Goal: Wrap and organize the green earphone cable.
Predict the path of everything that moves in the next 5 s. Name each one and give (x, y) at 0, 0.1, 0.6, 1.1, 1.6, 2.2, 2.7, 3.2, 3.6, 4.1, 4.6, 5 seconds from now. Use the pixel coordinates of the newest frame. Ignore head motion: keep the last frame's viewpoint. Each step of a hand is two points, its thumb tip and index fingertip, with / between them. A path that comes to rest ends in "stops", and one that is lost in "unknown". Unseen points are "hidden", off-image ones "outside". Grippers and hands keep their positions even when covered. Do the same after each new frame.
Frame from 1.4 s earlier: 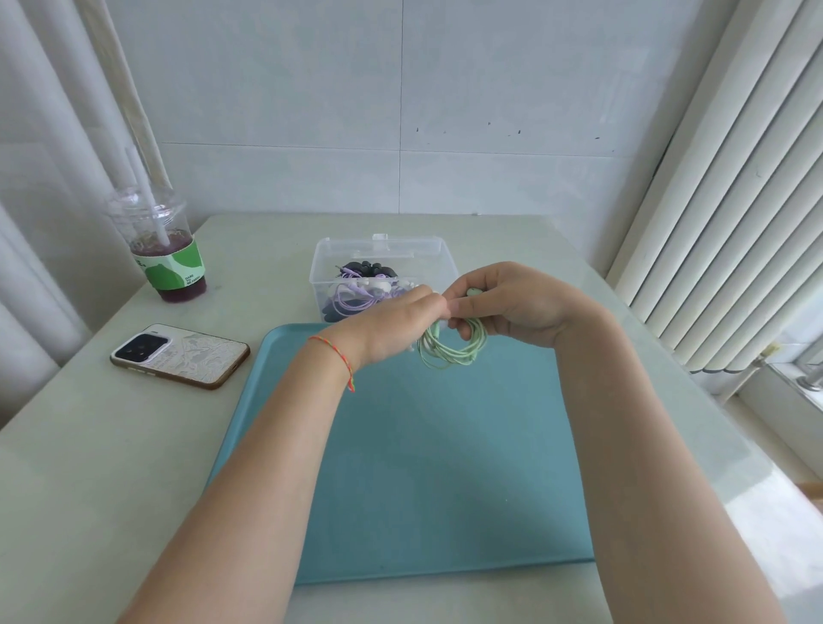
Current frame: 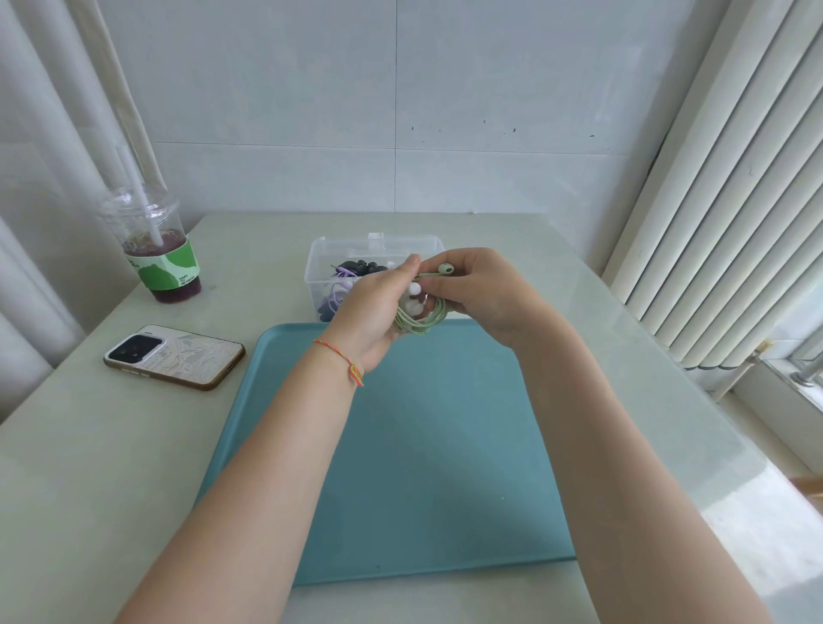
green earphone cable with white clip: (419, 306) (418, 308) (418, 317) (397, 298) (369, 283) (391, 289) (396, 300) (392, 301) (394, 298) (401, 292) (412, 299) (404, 289)
left hand: (416, 259)/(437, 275) (413, 252)/(428, 282) (411, 273)/(414, 286) (381, 249)/(388, 261) (345, 254)/(359, 264) (386, 239)/(392, 257) (397, 250)/(400, 260) (403, 246)/(398, 265) (379, 251)/(387, 261) (384, 261)/(389, 267) (396, 268)/(399, 272) (391, 267)/(392, 268)
right hand: (418, 287)/(412, 281) (421, 288)/(412, 283) (426, 303)/(415, 293) (412, 303)/(417, 269) (384, 288)/(401, 279) (446, 257)/(435, 250) (425, 278)/(423, 278) (411, 282)/(415, 281) (414, 273)/(415, 279) (422, 270)/(417, 274) (437, 278)/(431, 286) (435, 265)/(427, 271)

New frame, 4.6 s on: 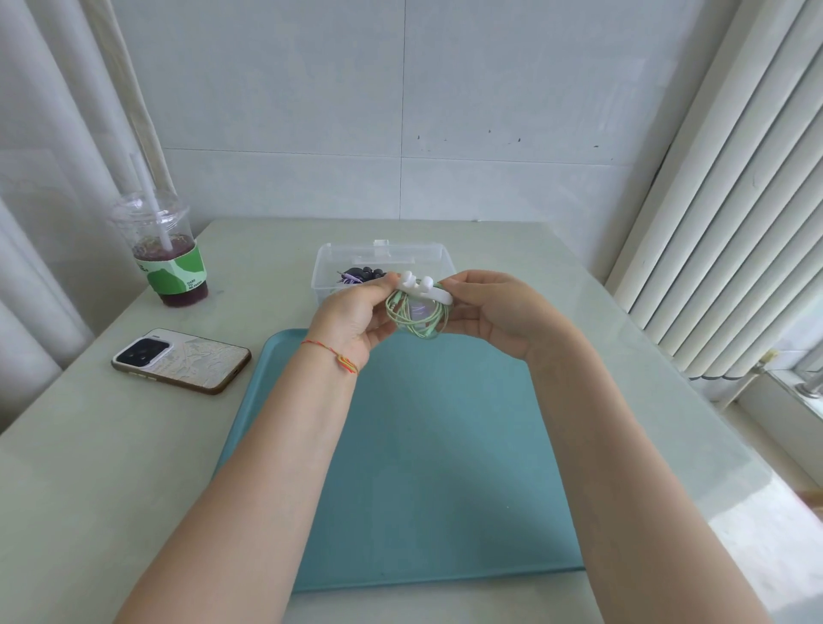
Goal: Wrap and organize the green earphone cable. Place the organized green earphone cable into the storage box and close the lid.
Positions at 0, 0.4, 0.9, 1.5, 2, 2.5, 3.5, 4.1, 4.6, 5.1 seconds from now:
green earphone cable with white clip: (418, 306) (410, 296) (419, 281) (405, 275) (406, 280) (410, 280) (398, 245) (419, 304) (412, 306) (412, 306)
left hand: (402, 276)/(406, 279) (398, 274)/(399, 275) (403, 261)/(417, 249) (430, 267)/(422, 246) (441, 293)/(416, 245) (442, 300)/(423, 245) (308, 265)/(313, 257) (311, 275)/(317, 259) (326, 253)/(335, 259) (312, 226)/(332, 225)
right hand: (443, 286)/(437, 293) (441, 273)/(433, 278) (443, 265)/(442, 261) (435, 273)/(430, 284) (433, 280)/(427, 289) (436, 287)/(435, 305) (415, 235)/(423, 238) (428, 275)/(441, 270) (442, 245)/(431, 264) (458, 220)/(437, 233)

